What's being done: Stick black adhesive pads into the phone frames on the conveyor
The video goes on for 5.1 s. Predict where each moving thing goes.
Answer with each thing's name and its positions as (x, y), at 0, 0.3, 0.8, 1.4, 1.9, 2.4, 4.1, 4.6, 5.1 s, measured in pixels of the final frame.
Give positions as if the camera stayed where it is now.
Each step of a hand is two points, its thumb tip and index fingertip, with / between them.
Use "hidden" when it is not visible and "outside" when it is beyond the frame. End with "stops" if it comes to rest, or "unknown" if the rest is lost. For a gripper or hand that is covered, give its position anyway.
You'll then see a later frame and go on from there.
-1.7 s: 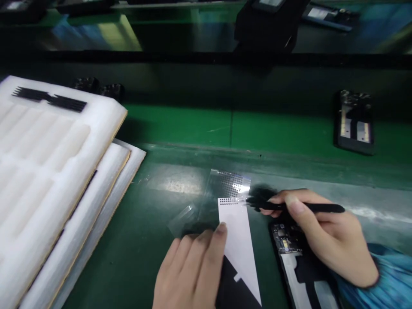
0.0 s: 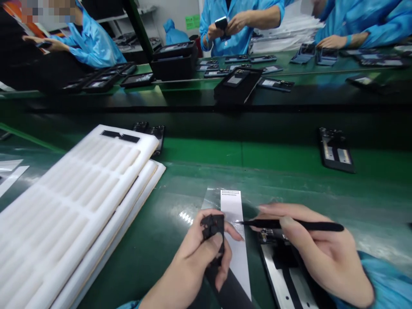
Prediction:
black tweezers: (290, 225) (272, 232) (271, 238) (249, 171) (248, 201) (244, 210) (260, 236) (240, 227) (220, 267)
small black plastic phone module: (214, 235) (219, 240) (221, 244) (200, 218) (205, 219) (208, 221) hidden hidden hidden
left hand: (219, 230)/(223, 222) (226, 240)/(238, 250) (225, 241)/(240, 256) (208, 216)/(206, 200) (211, 219)/(218, 209) (214, 221)/(223, 213) (182, 291)/(204, 265) (183, 297)/(202, 268) (168, 302)/(199, 273)
right hand: (275, 214)/(258, 213) (264, 225)/(247, 221) (261, 235)/(244, 227) (249, 166)/(241, 177) (242, 197)/(229, 202) (238, 213)/(221, 208) (256, 232)/(244, 232) (231, 227)/(223, 231) (216, 263)/(202, 260)

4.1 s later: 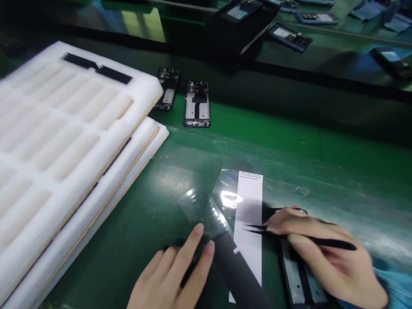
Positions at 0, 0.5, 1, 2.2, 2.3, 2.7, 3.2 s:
black tweezers: (301, 238) (277, 226) (247, 270) (242, 259) (242, 257) (262, 269) outside
small black plastic phone module: hidden hidden hidden hidden hidden (173, 279) (209, 308)
left hand: (185, 277)/(211, 250) (186, 281)/(208, 253) (169, 287)/(204, 258) (165, 289)/(198, 253) (166, 288)/(197, 251) (180, 284)/(192, 251) outside/(232, 282)
right hand: (292, 231)/(278, 230) (261, 222)/(248, 225) (237, 262)/(221, 258) (235, 256)/(220, 251) (235, 255)/(220, 252) (251, 264)/(227, 267) outside/(245, 288)

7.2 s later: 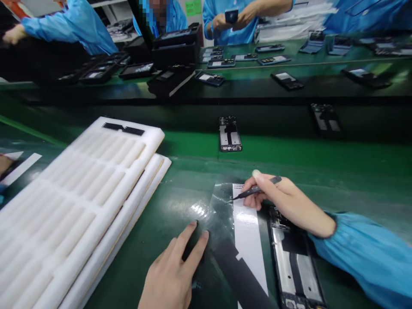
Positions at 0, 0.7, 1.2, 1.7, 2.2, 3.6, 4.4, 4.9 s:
black tweezers: (256, 190) (229, 239) (246, 236) (248, 255) (253, 266) (280, 166) (250, 181) (262, 183)
small black plastic phone module: (192, 243) (201, 269) (189, 269) (210, 277) (214, 281) (186, 259) (202, 225) (210, 208)
left hand: (177, 261)/(206, 235) (193, 279)/(217, 257) (195, 264)/(204, 242) (214, 272)/(224, 253) (216, 278)/(227, 258) (187, 245)/(198, 236) (205, 215)/(223, 195) (215, 206)/(222, 202)
right hand: (250, 176)/(244, 198) (221, 234)/(216, 242) (238, 226)/(231, 240) (243, 245)/(234, 253) (251, 258)/(238, 260) (277, 161)/(263, 173) (243, 178)/(243, 186) (254, 178)/(242, 183)

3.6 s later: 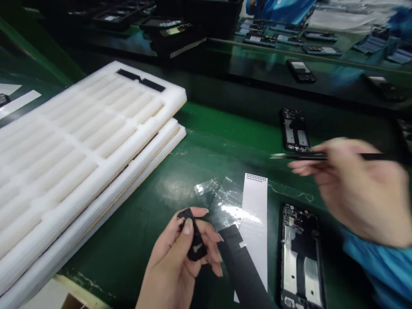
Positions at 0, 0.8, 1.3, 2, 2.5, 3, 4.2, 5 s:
black tweezers: (335, 156) (275, 170) (299, 172) (288, 189) (287, 192) (313, 165) (305, 175) (341, 208)
small black plastic phone module: (192, 234) (215, 204) (226, 189) (238, 198) (238, 199) (219, 186) hidden (267, 196)
left hand: (196, 220)/(208, 213) (214, 195)/(236, 180) (233, 187)/(238, 185) (246, 197)/(259, 208) (245, 194)/(260, 207) (225, 185)/(225, 172) (240, 189)/(260, 180) (256, 202)/(274, 179)
right hand: (333, 148)/(302, 162) (268, 166)/(264, 174) (288, 166)/(271, 168) (276, 185)/(264, 177) (278, 189)/(265, 181) (308, 159)/(292, 167) (295, 171)/(287, 177) (334, 201)/(309, 204)

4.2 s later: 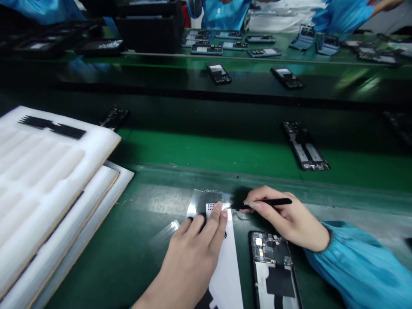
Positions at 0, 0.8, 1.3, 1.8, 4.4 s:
black tweezers: (263, 204) (304, 238) (317, 252) (316, 247) (323, 213)
small black plastic phone module: hidden (224, 249) (219, 240) (237, 290) hidden
left hand: (203, 232)/(224, 213) (213, 259)/(229, 222) (209, 257)/(223, 225) (233, 291)/(247, 266) outside
right hand: (253, 202)/(248, 208) (296, 232)/(275, 235) (300, 244)/(286, 244) (307, 247)/(285, 244) (326, 196)/(312, 201)

